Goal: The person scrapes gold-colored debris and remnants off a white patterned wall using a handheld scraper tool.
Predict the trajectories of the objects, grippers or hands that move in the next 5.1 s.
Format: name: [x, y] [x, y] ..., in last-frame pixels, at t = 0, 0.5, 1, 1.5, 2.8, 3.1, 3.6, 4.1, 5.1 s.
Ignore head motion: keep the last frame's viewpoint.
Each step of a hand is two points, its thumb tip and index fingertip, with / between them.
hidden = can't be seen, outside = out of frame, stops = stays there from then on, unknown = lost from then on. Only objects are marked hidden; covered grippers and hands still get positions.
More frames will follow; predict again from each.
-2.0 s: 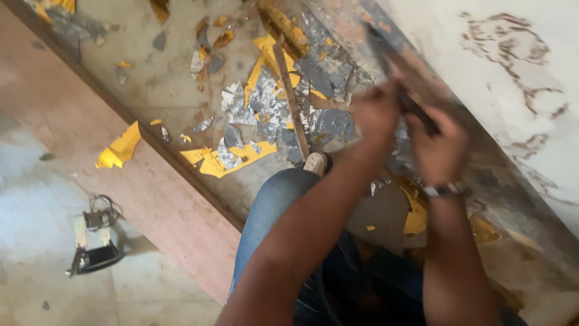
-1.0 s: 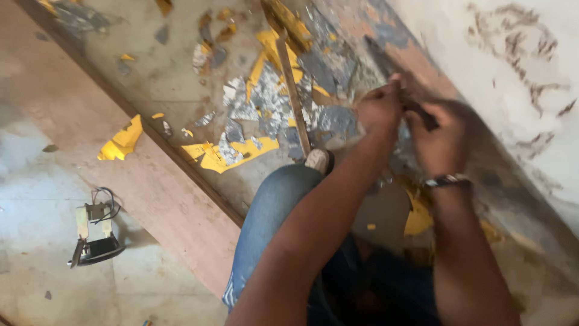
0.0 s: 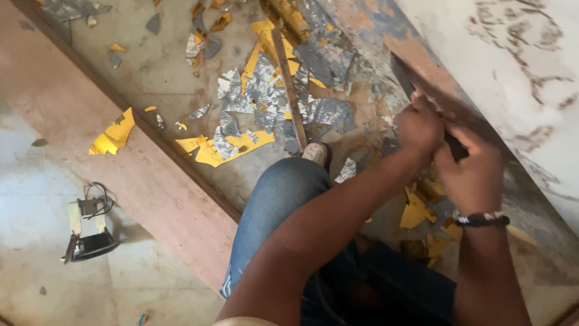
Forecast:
metal chisel scraper with dark handle: [425, 105] [423, 97] [432, 113] [432, 117] [430, 113] [441, 127] [440, 128] [448, 138] [456, 139]
left hand: [419, 91]/[440, 112] [425, 88]/[439, 109] [435, 101]/[447, 131] [430, 106]/[453, 129] [434, 108]/[451, 131] [433, 109]/[450, 135] [435, 113]/[449, 141] [445, 120]/[461, 146] [450, 126]/[459, 147]
right hand: [438, 146]/[444, 125] [435, 138]/[444, 123] [439, 152]/[452, 134] [443, 161]/[455, 143] [444, 154]/[454, 136] [449, 170]/[459, 146] [444, 165]/[455, 146] [451, 170]/[463, 151] [457, 178]/[474, 158]

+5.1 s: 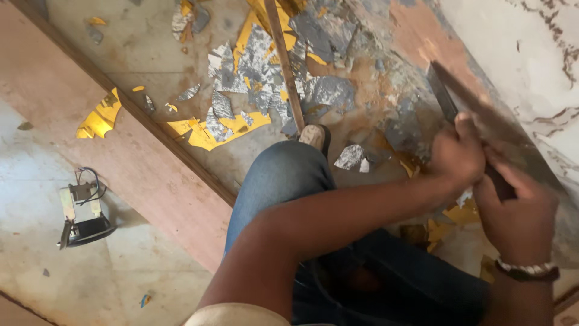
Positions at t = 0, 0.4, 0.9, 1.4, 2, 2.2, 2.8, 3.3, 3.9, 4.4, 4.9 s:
metal chisel scraper with dark handle: [469, 130] [438, 99] [430, 87] [417, 74] [422, 68] [439, 89] [437, 105] [426, 99] [423, 69] [419, 69] [431, 87]
left hand: [462, 116]/[471, 137] [434, 89]/[456, 115] [432, 77]/[456, 101] [437, 65]/[434, 77] [422, 63]/[434, 84] [437, 86]/[457, 114] [436, 91]/[454, 119] [428, 86]/[448, 112] [422, 61]/[437, 93] [430, 60]/[447, 96] [436, 72]/[446, 97]
right hand: [470, 173]/[488, 151] [448, 144]/[460, 126] [444, 130]/[457, 111] [434, 105]/[441, 93] [442, 119]/[451, 100] [444, 138]/[456, 120] [441, 147]/[455, 127] [440, 139]/[447, 116] [436, 114]/[441, 101] [437, 122]/[446, 102] [443, 132]/[451, 113]

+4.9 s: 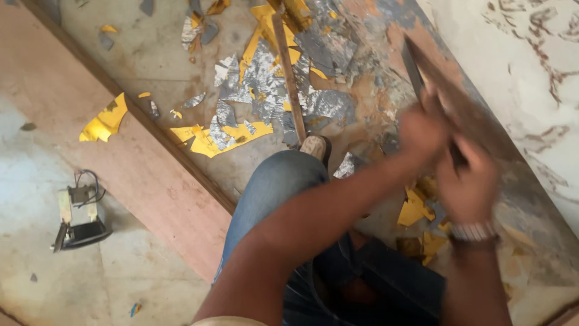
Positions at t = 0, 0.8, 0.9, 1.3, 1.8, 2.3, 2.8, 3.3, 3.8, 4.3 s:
metal chisel scraper with dark handle: [432, 101] [431, 84] [441, 110] [406, 64] [393, 66] [424, 84] [423, 83] [420, 81] [425, 97] [430, 102]
left hand: [437, 87]/[445, 111] [430, 71]/[453, 96] [436, 99]/[455, 130] [400, 45]/[427, 62] [386, 47]/[412, 62] [419, 69]/[444, 92] [422, 75]/[443, 101] [423, 75]/[441, 99] [431, 90]/[442, 117] [434, 91]/[447, 120]
right hand: [443, 144]/[451, 126] [447, 126]/[452, 108] [446, 153]/[456, 138] [424, 98]/[427, 85] [416, 101]/[419, 86] [443, 122]/[445, 102] [435, 121]/[440, 105] [429, 122]/[434, 110] [437, 129]/[443, 115] [441, 144]/[450, 127]

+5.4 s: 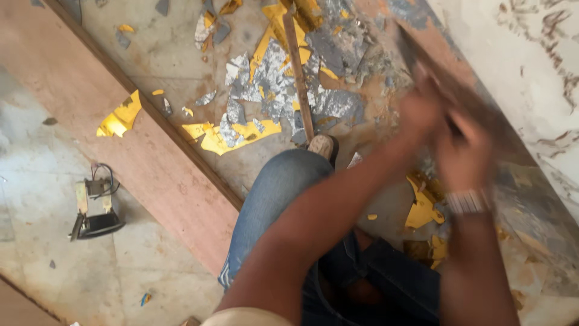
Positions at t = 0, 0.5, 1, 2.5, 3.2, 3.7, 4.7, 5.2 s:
metal chisel scraper with dark handle: [426, 80] [430, 88] [451, 109] [439, 100] [454, 122] [452, 127] [446, 123] [459, 138]
left hand: [437, 70]/[443, 96] [438, 85]/[448, 109] [451, 96]/[470, 126] [460, 101]/[449, 107] [455, 109]/[459, 136] [452, 110]/[445, 134] [472, 125]/[446, 116] [459, 122]/[474, 152]
right hand: [437, 118]/[446, 106] [437, 126]/[444, 109] [465, 149]/[469, 136] [451, 131]/[456, 120] [466, 161]/[474, 137] [464, 164]/[470, 145] [458, 160]/[461, 148] [468, 181]/[473, 167]

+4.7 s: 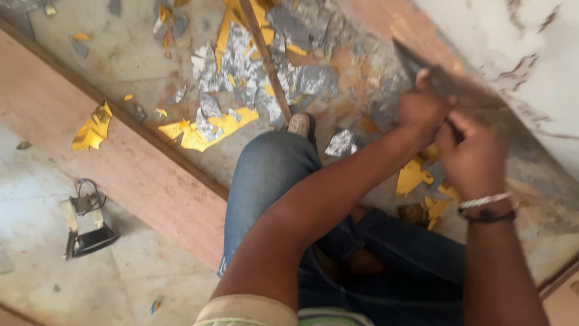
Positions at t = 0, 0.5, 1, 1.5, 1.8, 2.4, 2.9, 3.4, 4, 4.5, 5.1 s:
metal chisel scraper with dark handle: [427, 89] [441, 102] [456, 114] [457, 118] [462, 144] [471, 156] [462, 133] [432, 93] [462, 145] [457, 138] [451, 143]
left hand: [455, 87]/[429, 81] [440, 85]/[460, 114] [453, 91]/[475, 117] [455, 100]/[471, 130] [462, 126]/[474, 153] [475, 140]/[474, 166] [458, 116]/[475, 145] [427, 85]/[448, 106] [462, 129]/[473, 157] [461, 119]/[471, 150] [458, 129]/[469, 157]
right hand: [440, 125]/[442, 112] [452, 144]/[456, 130] [468, 154]/[474, 134] [466, 156]/[476, 141] [469, 183]/[481, 161] [481, 196]/[491, 178] [470, 177]/[479, 159] [447, 131]/[452, 113] [471, 187]/[482, 168] [469, 177]/[481, 157] [466, 182]/[477, 162]

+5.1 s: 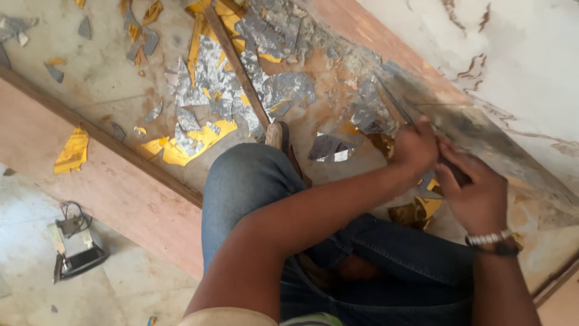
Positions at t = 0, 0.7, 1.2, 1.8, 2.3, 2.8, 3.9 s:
metal chisel scraper with dark handle: [422, 130] [442, 149] [448, 150] [438, 141] [430, 138] [417, 141] [417, 114]
left hand: [428, 115]/[444, 141] [442, 131]/[448, 153] [456, 137]/[463, 154] [431, 125]/[454, 151] [426, 124]/[433, 140] [423, 125]/[424, 149] [418, 100]/[421, 123]
right hand: [439, 169]/[446, 147] [450, 181]/[460, 165] [463, 184]/[473, 170] [446, 172]/[454, 156] [438, 178]/[450, 153] [428, 177]/[437, 156] [430, 155]/[438, 131]

